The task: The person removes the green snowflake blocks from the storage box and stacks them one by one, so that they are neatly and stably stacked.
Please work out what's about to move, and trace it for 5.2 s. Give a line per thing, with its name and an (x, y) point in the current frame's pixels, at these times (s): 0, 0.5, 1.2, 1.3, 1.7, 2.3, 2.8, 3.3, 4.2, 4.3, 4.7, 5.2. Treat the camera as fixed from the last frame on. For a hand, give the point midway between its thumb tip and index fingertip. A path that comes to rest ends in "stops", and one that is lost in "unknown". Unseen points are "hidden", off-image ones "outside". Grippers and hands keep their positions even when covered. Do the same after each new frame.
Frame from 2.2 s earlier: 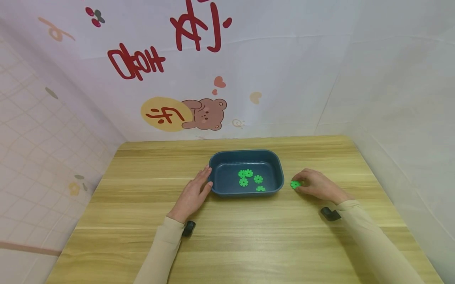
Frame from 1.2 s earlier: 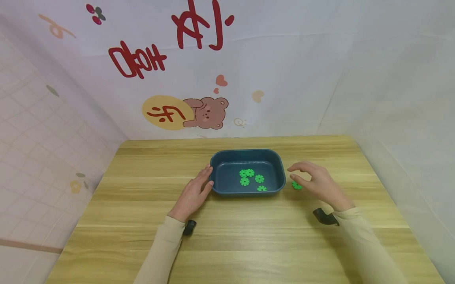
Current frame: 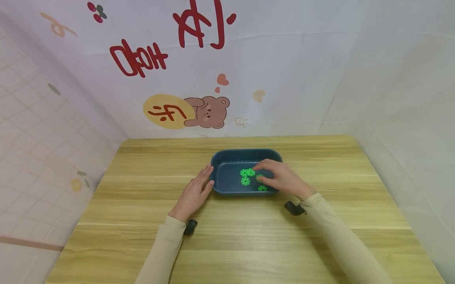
green snowflake block: (245, 181) (245, 181) (245, 181) (245, 181) (245, 181) (244, 183) (244, 183) (245, 184) (250, 175) (252, 175) (259, 173) (270, 172)
right hand: (255, 176) (248, 180) (245, 182) (245, 183) (244, 185) (243, 185) (244, 186) (244, 187) (250, 178) (251, 177) (258, 176) (269, 175)

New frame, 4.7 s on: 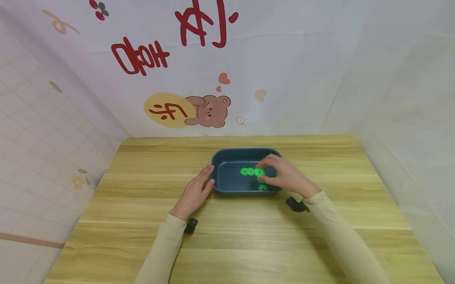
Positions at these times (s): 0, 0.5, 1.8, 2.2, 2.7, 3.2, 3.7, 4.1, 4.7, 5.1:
green snowflake block: (259, 172) (271, 171) (299, 174) (301, 178) (300, 181) stops
right hand: (259, 176) (270, 174) (300, 177) (301, 180) stops

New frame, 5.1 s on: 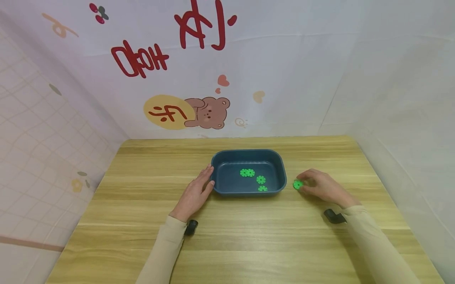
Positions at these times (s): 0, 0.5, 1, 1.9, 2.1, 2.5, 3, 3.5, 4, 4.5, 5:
right hand: (300, 184) (298, 176) (282, 172) (255, 171) (251, 173) (247, 173) stops

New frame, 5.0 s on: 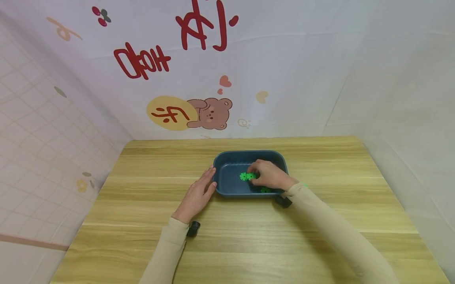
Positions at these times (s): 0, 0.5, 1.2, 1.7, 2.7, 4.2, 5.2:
green snowflake block: (251, 176) (254, 173) (262, 171) (269, 169) (285, 170) (304, 180) (302, 184)
right hand: (250, 178) (253, 175) (261, 174) (268, 172) (284, 172) (305, 182) (303, 186)

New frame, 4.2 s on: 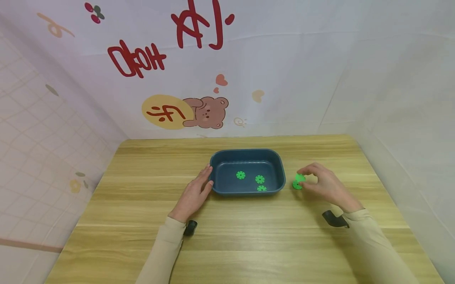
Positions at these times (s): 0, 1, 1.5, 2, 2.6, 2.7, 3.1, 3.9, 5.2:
right hand: (300, 180) (299, 184) (298, 186) (298, 186) (299, 183) (299, 181) (294, 175) (271, 172) (243, 176)

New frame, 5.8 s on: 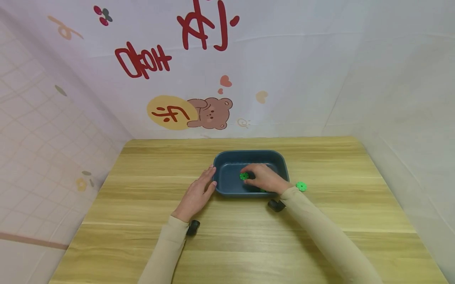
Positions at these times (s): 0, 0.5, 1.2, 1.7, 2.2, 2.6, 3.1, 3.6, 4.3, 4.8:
green snowflake block: (244, 176) (245, 180) (246, 180) (246, 182) (246, 180) (248, 180) (251, 178) (256, 176) (268, 175) (277, 174)
right hand: (243, 179) (243, 181) (245, 183) (246, 184) (246, 182) (247, 181) (251, 181) (255, 180) (267, 178) (276, 176)

